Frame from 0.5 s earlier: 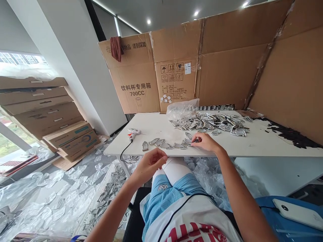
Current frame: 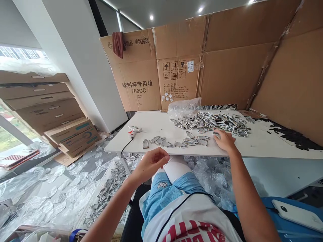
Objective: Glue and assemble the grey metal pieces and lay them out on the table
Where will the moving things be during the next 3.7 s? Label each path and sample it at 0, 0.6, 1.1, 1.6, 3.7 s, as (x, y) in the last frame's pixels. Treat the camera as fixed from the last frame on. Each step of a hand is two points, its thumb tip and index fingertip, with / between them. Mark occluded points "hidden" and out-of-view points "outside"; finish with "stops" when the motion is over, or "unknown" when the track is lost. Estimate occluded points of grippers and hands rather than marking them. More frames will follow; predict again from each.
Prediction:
grey metal piece: (217, 134) (219, 136) (223, 134) (227, 131) (227, 131)
left hand: (171, 157)/(169, 161) (172, 157)/(169, 161) (164, 144)/(163, 145) (177, 137)/(173, 130) (149, 122)/(149, 123)
right hand: (215, 135)/(213, 132) (213, 136)/(220, 135) (216, 134)/(222, 132) stops

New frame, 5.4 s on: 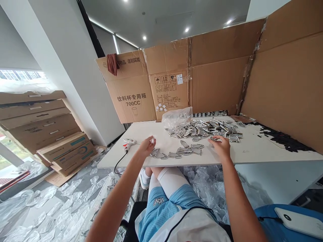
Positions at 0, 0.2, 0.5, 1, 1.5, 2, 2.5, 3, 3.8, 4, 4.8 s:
grey metal piece: (216, 139) (208, 139) (189, 139) (168, 157) (167, 160) stops
small translucent white film: (152, 141) (152, 150) (156, 161) (156, 172) (158, 174) (154, 170) (155, 168) (153, 168) (158, 168) stops
left hand: (152, 134)/(153, 135) (153, 146)/(152, 146) (158, 160)/(158, 160) (160, 167)/(161, 171) (159, 168)/(159, 170) (155, 163)/(157, 170) (152, 169)/(151, 167) (151, 170)/(148, 169) (157, 212)/(157, 206) (159, 228)/(156, 215) (159, 216)/(157, 208)

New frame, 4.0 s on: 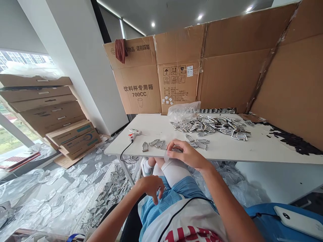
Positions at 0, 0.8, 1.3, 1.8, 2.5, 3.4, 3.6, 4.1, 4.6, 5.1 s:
grey metal piece: (176, 149) (175, 151) (173, 152) (170, 153) (161, 158) (161, 157) (160, 155) (177, 147) (200, 152) (203, 151)
left hand: (162, 211)/(159, 200) (162, 201)/(161, 194) (162, 155)/(161, 160) (160, 152)/(157, 159) (159, 153)/(158, 156) (161, 153)/(155, 157) (158, 149)/(151, 157) (160, 149)/(157, 155) (152, 148)/(149, 151) (151, 150)/(149, 149)
right hand: (167, 153)/(169, 154) (167, 154)/(169, 154) (163, 156)/(165, 157) (162, 159)/(162, 153) (156, 164)/(156, 142) (157, 164)/(155, 144) (155, 162)/(154, 153) (171, 153)/(174, 149) (203, 156)/(202, 153) (204, 141)/(202, 143)

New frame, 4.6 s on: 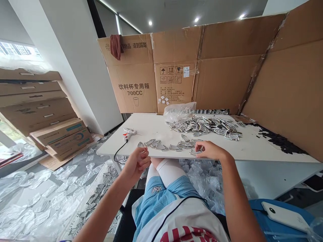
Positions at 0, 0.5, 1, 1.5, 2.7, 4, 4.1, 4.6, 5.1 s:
grey metal piece: hidden hidden hidden hidden (212, 136) (169, 171) stops
left hand: (148, 148)/(144, 152) (146, 150)/(144, 149) (148, 152)/(149, 145) (147, 147)/(149, 147) (151, 147)/(153, 147) (167, 165)/(166, 168) (167, 168)/(168, 170) (167, 166)/(168, 166) unknown
right hand: (198, 156)/(197, 153) (199, 142)/(198, 143) (202, 136)/(198, 134) unknown

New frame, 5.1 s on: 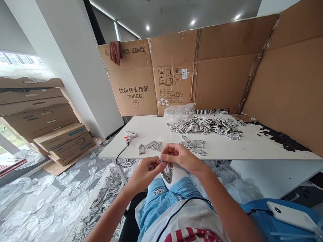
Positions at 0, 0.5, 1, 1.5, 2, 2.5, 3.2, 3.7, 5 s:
grey metal piece: (167, 172) (159, 156) (171, 152) (170, 150) (174, 150) stops
grey metal piece: hidden hidden hidden hidden (207, 132) (207, 131) (197, 129) (174, 138) (162, 158)
right hand: (160, 157)/(163, 157) (155, 161)/(157, 158) (169, 157)/(169, 156) (169, 151)/(167, 152) (205, 134)/(206, 130) (206, 132)/(206, 131) (198, 129)/(199, 129) (177, 135)/(174, 135) (160, 151)/(160, 154)

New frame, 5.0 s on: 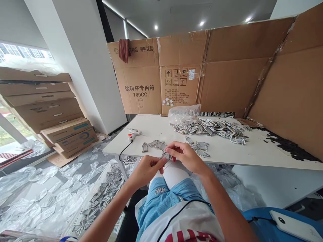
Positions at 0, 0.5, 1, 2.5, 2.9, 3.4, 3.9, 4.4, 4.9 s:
grey metal piece: (166, 157) (167, 155) (161, 159) (202, 142) stops
grey metal piece: hidden hidden hidden hidden hidden hidden (226, 144) (225, 145) (222, 136)
left hand: (169, 158)/(162, 176) (167, 157)/(153, 168) (161, 154)/(154, 162) (156, 147)/(155, 147) (155, 145)/(155, 148) (156, 149)/(155, 155) (158, 150)/(155, 157) (161, 151)/(162, 158) (167, 155)/(167, 157)
right hand: (166, 149)/(165, 152) (169, 147)/(167, 150) (161, 161)/(160, 159) (204, 141)/(204, 142) (224, 140)/(226, 140) (227, 140)/(232, 138) (222, 144)/(229, 144) (227, 142)/(232, 143) (216, 137)/(221, 143)

